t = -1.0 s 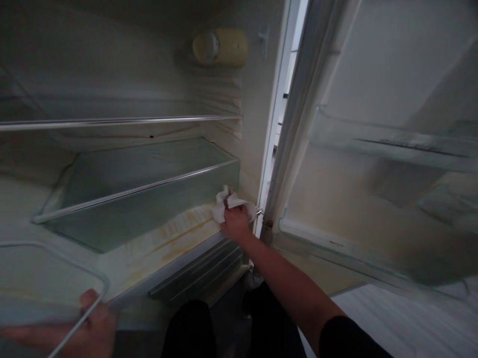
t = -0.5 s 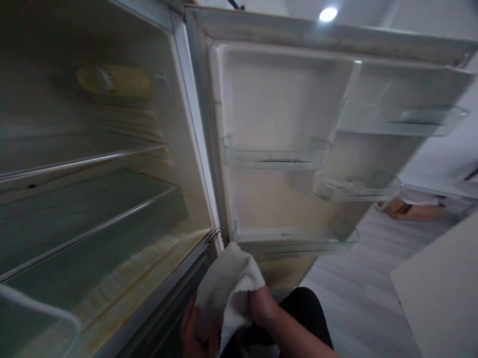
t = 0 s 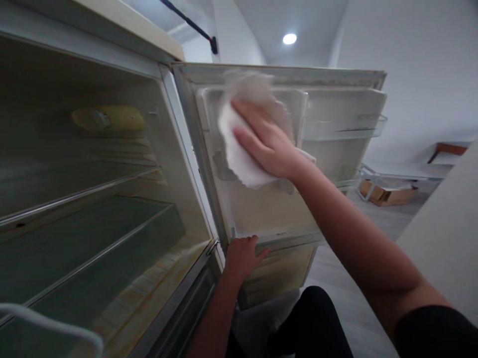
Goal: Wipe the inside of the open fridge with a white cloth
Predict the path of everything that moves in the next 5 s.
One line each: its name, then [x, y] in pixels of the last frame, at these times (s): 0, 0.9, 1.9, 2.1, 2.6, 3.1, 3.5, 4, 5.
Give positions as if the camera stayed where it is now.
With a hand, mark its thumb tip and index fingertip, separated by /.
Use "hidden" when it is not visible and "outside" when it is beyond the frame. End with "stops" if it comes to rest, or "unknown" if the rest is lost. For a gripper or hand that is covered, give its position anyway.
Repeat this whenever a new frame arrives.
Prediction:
white cloth: [250, 129] [257, 168] [256, 165] [237, 162] [266, 164] [249, 104] [237, 133] [239, 126] [259, 124]
right hand: [222, 149]/[225, 147] [248, 182]/[258, 170] [243, 184]/[259, 170] [217, 185]/[233, 169] [257, 178]/[262, 173] [223, 139]/[211, 99] [243, 159]/[216, 127] [232, 155]/[224, 122] [254, 140]/[244, 122]

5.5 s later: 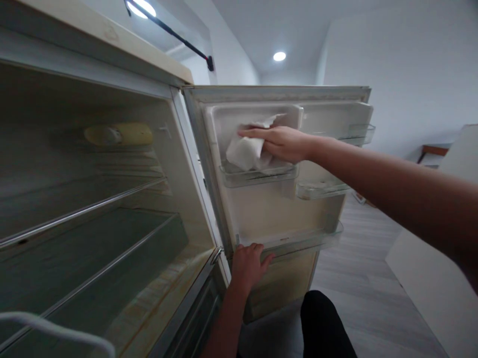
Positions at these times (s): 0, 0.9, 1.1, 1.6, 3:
white cloth: [250, 149] [233, 184] [240, 175] [253, 176] [396, 42]
left hand: [273, 254]/[264, 251] [273, 256]/[263, 253] [272, 256]/[263, 254] [272, 257]/[260, 257] [265, 264]/[257, 263]
right hand: [259, 139]/[243, 137] [243, 173]/[241, 175] [222, 172]/[222, 174] [266, 171]/[263, 171] [369, 98]/[348, 107]

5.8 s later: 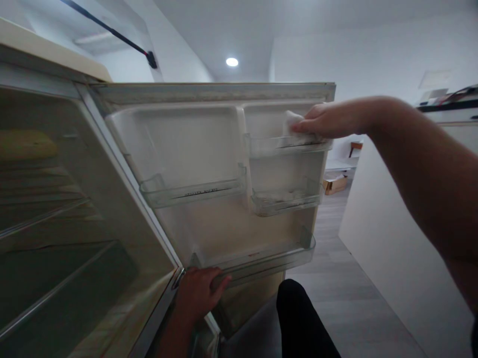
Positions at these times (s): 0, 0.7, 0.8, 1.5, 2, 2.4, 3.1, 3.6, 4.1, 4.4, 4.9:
white cloth: [300, 128] [255, 141] [250, 142] [298, 140] [264, 144] [259, 144] [301, 147] [264, 185] [264, 182] [287, 179] [263, 182]
right hand: [283, 121]/[300, 139] [264, 152]/[259, 136] [254, 147]/[251, 134] [301, 144]/[297, 136] [276, 146]/[272, 139] [276, 145]/[270, 138] [299, 153]/[298, 134] [275, 195]/[260, 186] [274, 186]/[266, 178] [293, 180]/[286, 168] [267, 184]/[256, 173]

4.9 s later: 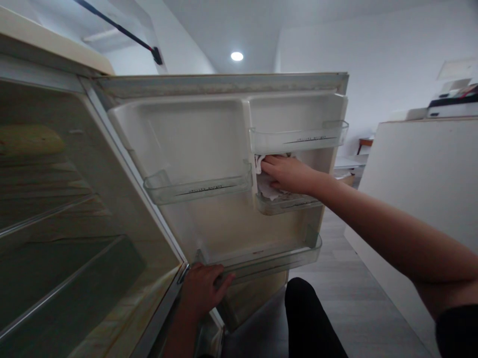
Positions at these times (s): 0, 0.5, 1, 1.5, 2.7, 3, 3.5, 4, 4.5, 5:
white cloth: [269, 179] [297, 172] [267, 188] [284, 187] [255, 199] [275, 204] [294, 201] [257, 195] [295, 193] [277, 193]
left hand: [233, 275]/[223, 277] [233, 275]/[223, 277] [236, 272]/[225, 276] [235, 273]/[224, 276] [236, 271]/[224, 276] [235, 271]/[224, 275] [236, 271]/[224, 277] [237, 269]/[225, 274] [238, 266]/[227, 272] [239, 262]/[228, 270]
right hand: [273, 181]/[261, 170] [296, 178]/[289, 174] [260, 186]/[257, 181] [300, 193]/[300, 191] [265, 196]/[265, 198] [285, 192]/[287, 194] [302, 191]/[301, 191] [267, 195]/[267, 196] [301, 186]/[300, 186] [279, 192]/[278, 189]

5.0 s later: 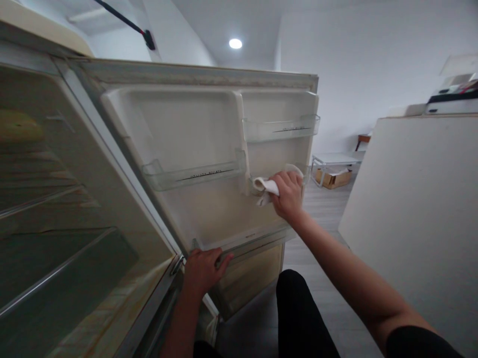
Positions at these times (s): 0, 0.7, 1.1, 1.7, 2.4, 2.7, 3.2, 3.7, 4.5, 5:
white cloth: [269, 187] [195, 197] [222, 193] [190, 199] [204, 206] [207, 200] [227, 207] [227, 218] [285, 207] [250, 216]
right hand: [271, 186]/[270, 183] [191, 211]/[176, 196] [218, 204]/[215, 191] [194, 208]/[176, 195] [203, 229]/[193, 203] [203, 215]/[193, 199] [228, 227]/[211, 211] [230, 224]/[224, 224] [280, 231]/[276, 210] [252, 217]/[246, 217]

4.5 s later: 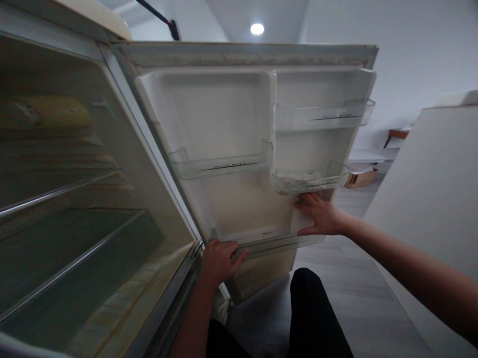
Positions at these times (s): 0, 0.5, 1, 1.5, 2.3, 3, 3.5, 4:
white cloth: [306, 203] [269, 210] [214, 209] [234, 221] [276, 224] [235, 239] [290, 226] [280, 233]
right hand: [299, 228]/[296, 205] [271, 211]/[265, 210] [216, 228]/[217, 227] [247, 239]/[247, 237] [277, 225]/[277, 222] [240, 243]/[240, 242] [293, 226]/[292, 226] [280, 235]/[282, 235]

